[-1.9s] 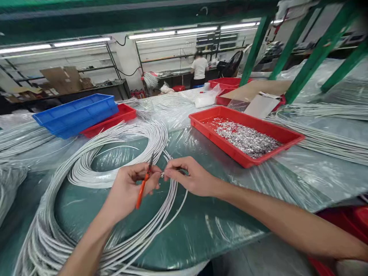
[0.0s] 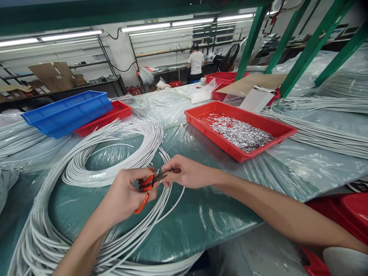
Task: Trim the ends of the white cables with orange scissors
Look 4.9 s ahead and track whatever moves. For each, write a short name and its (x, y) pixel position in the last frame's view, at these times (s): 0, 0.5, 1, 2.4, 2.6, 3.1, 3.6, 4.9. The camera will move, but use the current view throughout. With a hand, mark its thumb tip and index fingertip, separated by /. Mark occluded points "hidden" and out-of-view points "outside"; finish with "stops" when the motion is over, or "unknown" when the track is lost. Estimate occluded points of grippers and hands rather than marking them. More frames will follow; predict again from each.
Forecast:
orange-handled scissors: (147, 185) (143, 187) (136, 183) (135, 172) (137, 172) (137, 172) (138, 172) (117, 161)
white cable: (179, 198) (172, 198) (169, 194) (177, 201) (177, 205) (177, 207) (176, 207) (176, 200)
left hand: (151, 190)/(145, 194) (157, 190)/(150, 193) (155, 179)/(150, 187) (154, 171)/(149, 177) (155, 168)/(150, 177) (155, 172)/(147, 179) (155, 173)/(150, 178) (135, 155)/(125, 172)
right hand: (161, 180)/(169, 189) (158, 182)/(162, 190) (156, 176)/(159, 182) (154, 165)/(160, 177) (157, 167)/(161, 177) (156, 167)/(158, 174) (156, 166)/(158, 174) (161, 157)/(158, 167)

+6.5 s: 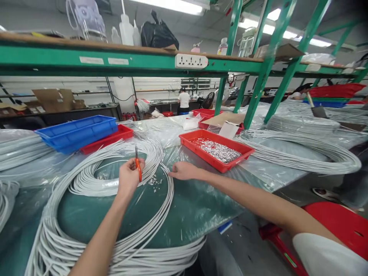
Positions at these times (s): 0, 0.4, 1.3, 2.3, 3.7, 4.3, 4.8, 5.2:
orange-handled scissors: (137, 164) (140, 164) (160, 172) (164, 178) (163, 178) (164, 178) (160, 180) (164, 181)
white cable: hidden (173, 184) (183, 196) (183, 190) (184, 187) (185, 191) (183, 195) (185, 191)
left hand: (145, 162)/(144, 163) (147, 163)/(144, 168) (169, 168)/(165, 174) (174, 177)/(167, 185) (175, 175)/(168, 188) (175, 176)/(168, 186) (174, 170)/(172, 187) (174, 177)/(167, 187)

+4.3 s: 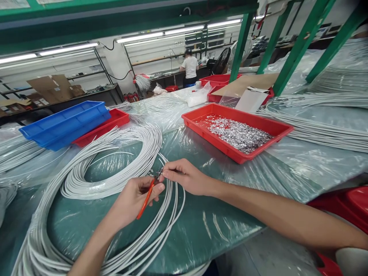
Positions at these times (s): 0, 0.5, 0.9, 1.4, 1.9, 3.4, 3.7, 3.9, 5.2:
orange-handled scissors: (150, 190) (145, 193) (151, 193) (145, 193) (140, 182) stops
white cable: (184, 201) (181, 206) (185, 202) (180, 205) (181, 203) (181, 208) (183, 212) stops
left hand: (166, 186)/(158, 199) (164, 179)/(164, 200) (166, 187)/(156, 200) (164, 180)/(161, 198) (159, 177)/(155, 180) (158, 182)/(153, 181) (159, 183)/(154, 181) (159, 181)/(154, 181) (155, 176)/(151, 190)
right hand: (162, 172)/(161, 183) (166, 171)/(166, 178) (161, 175)/(164, 184) (163, 171)/(163, 177) (156, 176)/(165, 182) (153, 175)/(158, 188) (154, 175)/(161, 190) (154, 175)/(162, 188) (159, 178)/(164, 186)

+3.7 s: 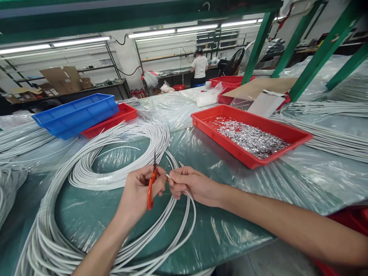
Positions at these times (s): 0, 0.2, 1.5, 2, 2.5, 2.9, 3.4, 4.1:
left hand: (172, 181)/(167, 178) (172, 178)/(167, 178) (168, 173)/(163, 186) (171, 178)/(165, 184) (172, 180)/(164, 186) (170, 184)/(166, 187) (170, 184)/(164, 188) (168, 181)/(163, 186)
right hand: (168, 172)/(174, 187) (168, 171)/(175, 186) (173, 175)/(178, 184) (172, 176)/(175, 185) (173, 177)/(173, 184) (172, 177)/(174, 185) (172, 178)/(173, 184) (171, 175)/(173, 184)

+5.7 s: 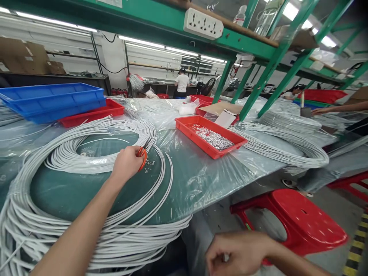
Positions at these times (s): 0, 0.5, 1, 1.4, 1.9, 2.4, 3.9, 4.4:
orange-handled scissors: (142, 156) (141, 157) (139, 156) (139, 156) (140, 157) (141, 156) (154, 163) (155, 162)
white cable: (171, 178) (171, 178) (171, 178) (171, 178) (171, 178) (172, 171) (181, 173) (183, 169)
left hand: (143, 157)/(142, 162) (140, 157)/(142, 160) (140, 157)/(141, 160) (139, 156)/(139, 161) (140, 156)/(139, 161) (144, 155)/(138, 160) (163, 162)/(154, 169) (165, 162)/(157, 169)
right hand: (206, 275)/outside (175, 157)/(173, 156) (170, 157)/(171, 158) (157, 154)/(155, 155) (165, 158)/(172, 158) (161, 144)/(159, 148) (168, 149)/(168, 157) (169, 146)/(166, 155)

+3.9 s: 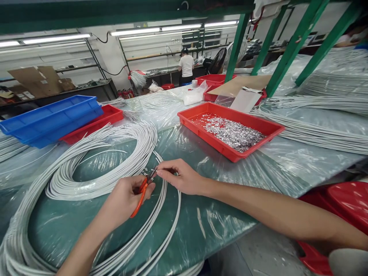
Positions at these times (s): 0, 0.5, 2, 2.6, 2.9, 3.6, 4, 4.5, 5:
orange-handled scissors: (144, 189) (143, 190) (145, 190) (143, 196) (136, 190) (133, 185) (134, 187) (138, 192) (137, 194)
white cable: (179, 205) (180, 201) (184, 206) (185, 210) (184, 213) (181, 217) (183, 216) (188, 213) (186, 215)
left hand: (155, 187)/(144, 197) (157, 188)/(148, 198) (156, 189)/(143, 198) (161, 194)/(151, 207) (157, 185)/(150, 196) (152, 176)/(146, 189) (152, 179)/(146, 190) (149, 185)/(144, 192) (149, 186)/(146, 193)
right hand: (157, 172)/(159, 181) (155, 168)/(156, 178) (158, 172)/(161, 182) (160, 173)/(166, 179) (157, 174)/(163, 180) (155, 180)/(158, 187) (154, 178)/(157, 187) (152, 182)/(159, 192) (153, 184)/(166, 193)

